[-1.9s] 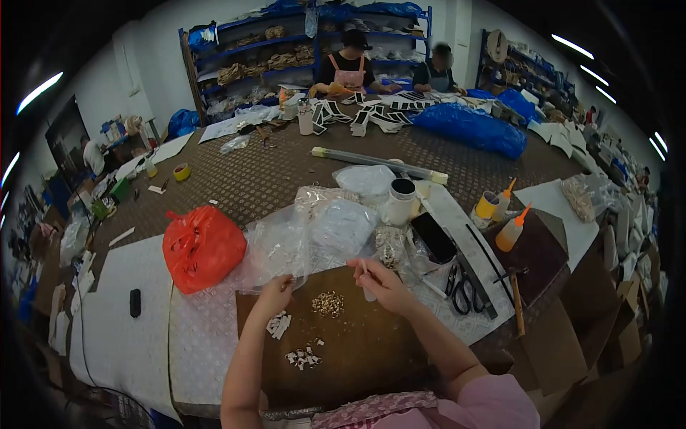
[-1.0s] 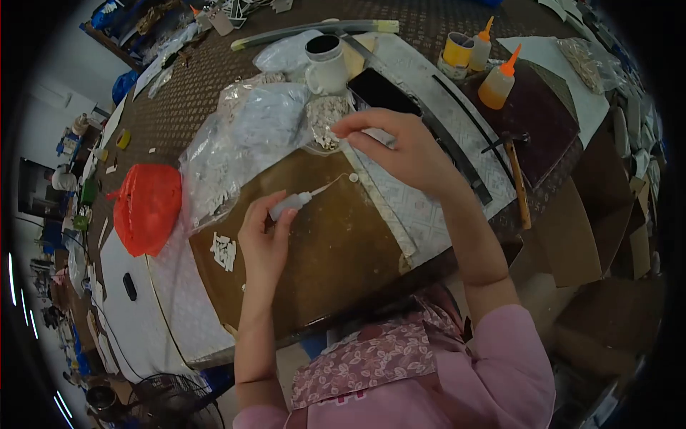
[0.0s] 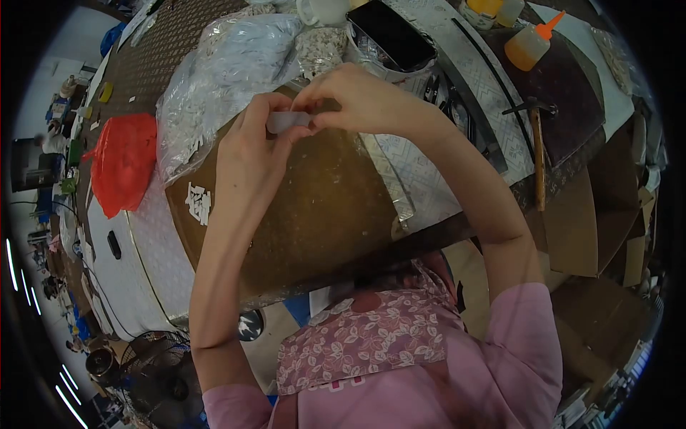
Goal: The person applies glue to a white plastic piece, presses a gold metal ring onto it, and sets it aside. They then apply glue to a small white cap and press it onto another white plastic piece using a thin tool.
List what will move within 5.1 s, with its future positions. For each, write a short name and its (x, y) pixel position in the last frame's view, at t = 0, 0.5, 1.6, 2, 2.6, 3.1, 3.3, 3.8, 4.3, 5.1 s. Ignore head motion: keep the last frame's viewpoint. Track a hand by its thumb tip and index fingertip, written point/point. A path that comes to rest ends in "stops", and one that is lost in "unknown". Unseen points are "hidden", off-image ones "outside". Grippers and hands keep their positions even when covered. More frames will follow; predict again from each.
small translucent glue bottle with thin nozzle: (288, 122) (295, 111) (297, 117) (298, 117) (298, 118) (299, 122) stops
left hand: (302, 126)/(285, 106) (306, 122)/(287, 96) (306, 120)/(291, 103) (308, 122)/(291, 104) (308, 122)/(293, 104) stops

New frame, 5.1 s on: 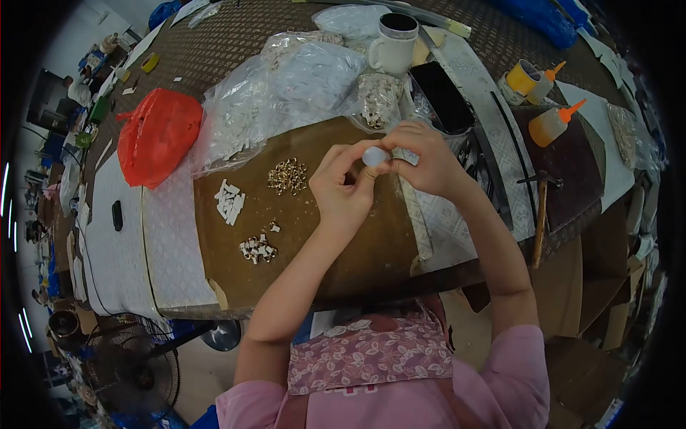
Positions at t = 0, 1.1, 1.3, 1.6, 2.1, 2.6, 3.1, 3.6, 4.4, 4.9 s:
small translucent glue bottle with thin nozzle: (375, 157) (373, 160) (373, 159) (372, 162) (372, 163) (374, 163) (375, 162) (375, 163) (364, 162) (322, 185)
left hand: (383, 160)/(375, 143) (382, 167)/(374, 147) (381, 166)/(374, 147) (379, 169)/(373, 151) (377, 169)/(375, 153) (382, 169)/(377, 154) (381, 168)/(377, 153) (380, 170)/(377, 154) (378, 168)/(365, 150) (305, 190)/(312, 184)
right hand: (388, 168)/(385, 151) (388, 168)/(383, 150) (386, 170)/(382, 152) (385, 172)/(384, 154) (385, 171)/(382, 154) (389, 169)/(383, 153) (389, 168)/(384, 152) (387, 170)/(385, 155) (379, 172)/(372, 151) (357, 218)/(354, 202)

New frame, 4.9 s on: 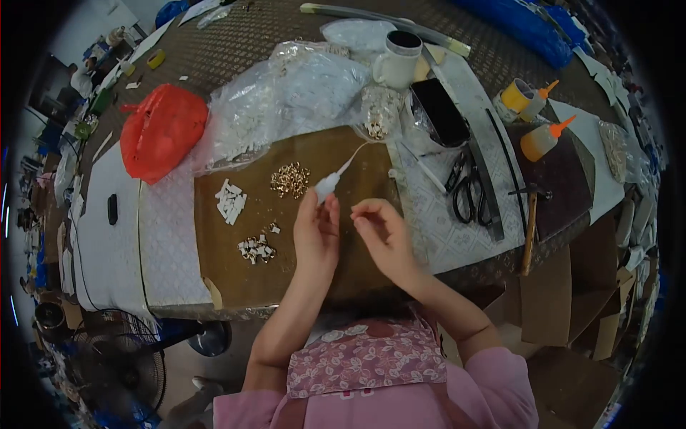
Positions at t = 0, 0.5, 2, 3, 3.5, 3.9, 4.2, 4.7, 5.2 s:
small translucent glue bottle with thin nozzle: (326, 188) (309, 165) (283, 133) (445, 277) (514, 313) (526, 331) (526, 338) (527, 339) (521, 337)
small black thread snips: (454, 174) (454, 174) (454, 174) (454, 174) (462, 164) (521, 243) (549, 299) (553, 309) (511, 256)
left hand: (310, 191)/(316, 186) (264, 185)/(263, 175) (259, 116)/(262, 111) (414, 227)/(411, 231) (462, 175)/(457, 165) (550, 290)/(557, 278) (556, 311)/(564, 301) (560, 321)/(566, 314) (560, 308)/(563, 300)
right hand: (360, 219)/(358, 204) (299, 173)/(298, 156) (276, 147)/(270, 126) (455, 278)/(445, 265) (529, 305)/(522, 295) (540, 323)/(535, 314) (540, 331)/(536, 323) stops

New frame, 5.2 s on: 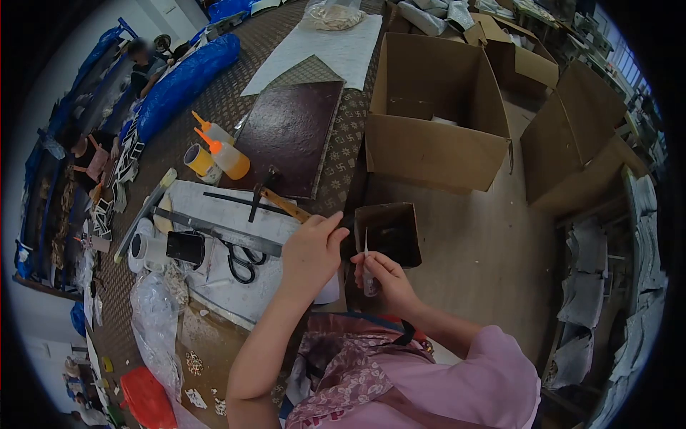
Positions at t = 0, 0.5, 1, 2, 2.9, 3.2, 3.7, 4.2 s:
small translucent glue bottle with thin nozzle: (369, 279) (295, 232) (171, 165) (192, 160) stops
small black thread snips: (271, 263) (232, 278) (223, 287) (234, 289) (239, 286) stops
white-handled needle tool: (217, 282) (217, 282) (217, 282) (217, 282) (246, 333) (253, 358) stops
left hand: (339, 230)/(338, 217) (246, 289)/(222, 276) (241, 296)/(218, 283) (233, 301)/(215, 291) (215, 404)/(199, 406) (211, 393)/(202, 394) (195, 407)/(195, 406) (191, 404)/(186, 404)
right hand: (369, 260)/(356, 261) (289, 236)/(283, 214) (167, 161)/(170, 157) (203, 273)/(202, 267) (218, 342)/(220, 337) (231, 368)/(226, 369) stops

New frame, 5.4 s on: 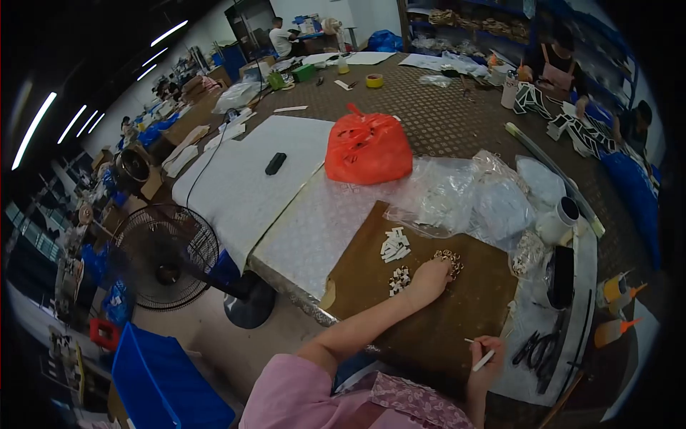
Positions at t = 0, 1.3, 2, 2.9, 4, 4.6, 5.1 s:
white-handled needle tool: (486, 358) (502, 366) (541, 336) (539, 300) (536, 331) (535, 332) (543, 309)
small white piece with gold ring: hidden (484, 349) (478, 338) (473, 328) (487, 328) (484, 328) (481, 332)
left hand: (448, 277)/(446, 271) (478, 349)/(482, 342) (473, 337)/(477, 330) (468, 325)/(470, 320) (480, 326)/(484, 322) (476, 324)/(482, 321) (474, 329)/(478, 324)
right hand: (477, 343)/(484, 344) (485, 355)/(494, 349) (534, 324)/(533, 321) (527, 298)/(528, 299) (525, 327)/(515, 329) (526, 327)/(516, 329) (532, 304)/(530, 305)

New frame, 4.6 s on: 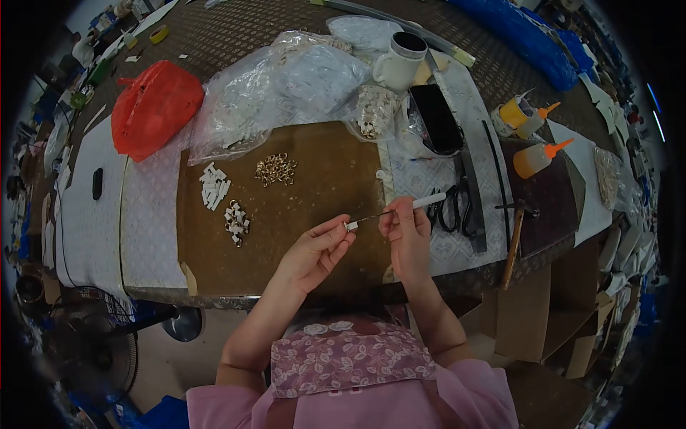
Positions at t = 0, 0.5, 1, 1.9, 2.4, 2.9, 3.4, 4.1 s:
white-handled needle tool: (422, 203) (421, 168) (438, 170) (419, 192) (438, 185) (413, 161) (422, 158) (424, 157)
small white piece with gold ring: (352, 225) (351, 230) (353, 214) (357, 213) (355, 214) (364, 197) hidden hidden
left hand: (336, 226)/(345, 217) (337, 232)/(343, 223) (343, 216)/(346, 207) (345, 215)/(351, 206) (343, 215)/(350, 207) (356, 200)/(358, 192) unknown
right hand: (408, 200)/(394, 208) (402, 167)/(402, 168) (414, 167)/(408, 173) (405, 190)/(393, 198) (421, 179)/(410, 184) (393, 161)/(397, 162) (403, 157)/(401, 162) (410, 154)/(398, 164)

